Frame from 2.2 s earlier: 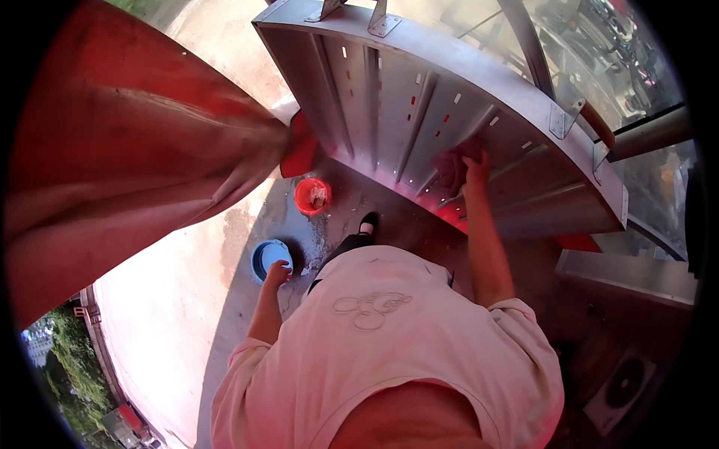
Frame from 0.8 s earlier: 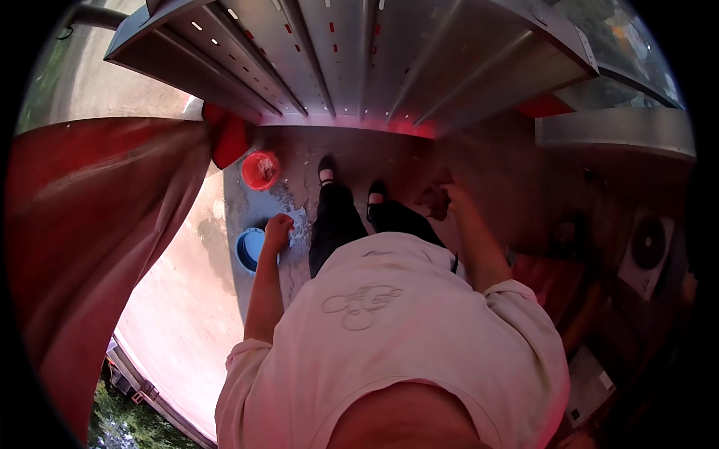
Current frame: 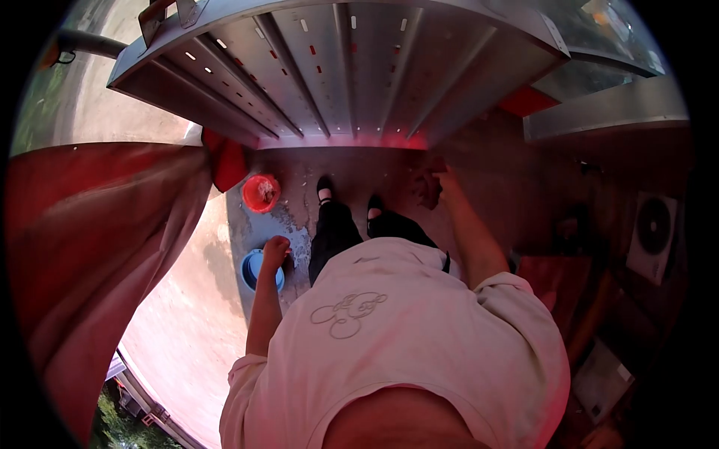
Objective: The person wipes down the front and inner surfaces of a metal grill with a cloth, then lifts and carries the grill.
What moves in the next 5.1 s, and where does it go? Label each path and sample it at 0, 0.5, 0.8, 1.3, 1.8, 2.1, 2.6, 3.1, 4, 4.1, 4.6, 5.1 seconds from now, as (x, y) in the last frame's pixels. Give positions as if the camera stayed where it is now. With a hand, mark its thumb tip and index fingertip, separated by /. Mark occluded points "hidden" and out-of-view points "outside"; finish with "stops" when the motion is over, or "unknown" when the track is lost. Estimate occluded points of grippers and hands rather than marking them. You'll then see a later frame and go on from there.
purple cloth: (427, 184) (411, 159) (400, 206) (412, 231) (414, 221) (418, 218) (419, 218) (416, 214) (402, 123) (391, 110) (371, 143) (356, 139)
left hand: (286, 242)/(288, 243) (294, 234)/(295, 229) (339, 132)/(339, 122) (360, 90)/(357, 85) (368, 91)/(361, 82) (362, 77)/(361, 73) (353, 75)/(355, 68) (353, 76)/(356, 69) (328, 161)/(332, 161) (320, 172)/(323, 171) (312, 194)/(307, 193) (340, 209)/(337, 207)
right hand: (433, 172)/(435, 160) (415, 149)/(418, 136) (409, 190)/(416, 179) (419, 226)/(424, 216) (420, 217)/(424, 206) (423, 214)/(429, 203) (424, 215)/(429, 203) (420, 211)/(424, 199) (406, 119)/(410, 107) (396, 100)/(401, 90) (374, 130)/(378, 121) (359, 139)/(360, 127)

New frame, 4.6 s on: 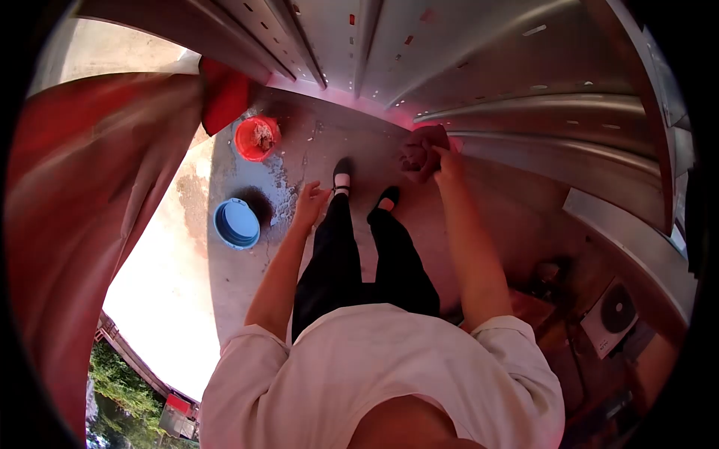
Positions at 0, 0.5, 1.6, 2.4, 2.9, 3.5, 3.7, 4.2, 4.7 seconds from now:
purple cloth: (422, 153) (402, 136) (385, 133) (361, 125) (288, 87) (350, 106) (373, 111) (408, 126) (431, 231)
left hand: (328, 190)/(320, 182) (357, 217)/(352, 210) (369, 211)/(368, 207) (361, 197)/(361, 193) (347, 190)/(346, 185) (356, 191)/(356, 186) (363, 195)/(362, 190) (375, 203)/(375, 199) (358, 217)/(357, 210)
right hand: (434, 141)/(441, 128) (409, 140)/(414, 122) (384, 129)/(381, 123) (353, 116)/(353, 110) (287, 98)/(281, 93) (355, 117)/(345, 108) (376, 124)/(366, 114) (409, 139)/(406, 128) (434, 223)/(433, 217)

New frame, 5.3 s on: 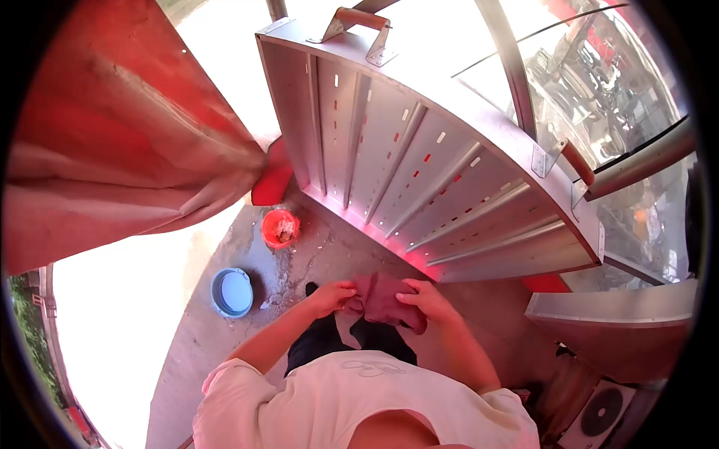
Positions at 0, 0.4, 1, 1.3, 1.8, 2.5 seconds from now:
purple cloth: (384, 300) (435, 230) outside outside outside hidden
slotted metal grill with handles: (416, 168) (416, 168) (416, 168) (416, 168) (431, 199) (452, 258)
left hand: (353, 289)/(360, 288) (328, 267)/(332, 264) (304, 210)/(308, 210) (313, 197)/(314, 198) (389, 230)/(395, 234) (426, 271)/(427, 274)
right hand: (398, 295)/(394, 286) (449, 227)/(446, 204) outside outside (566, 208)/(568, 197) (520, 303)/(532, 298)

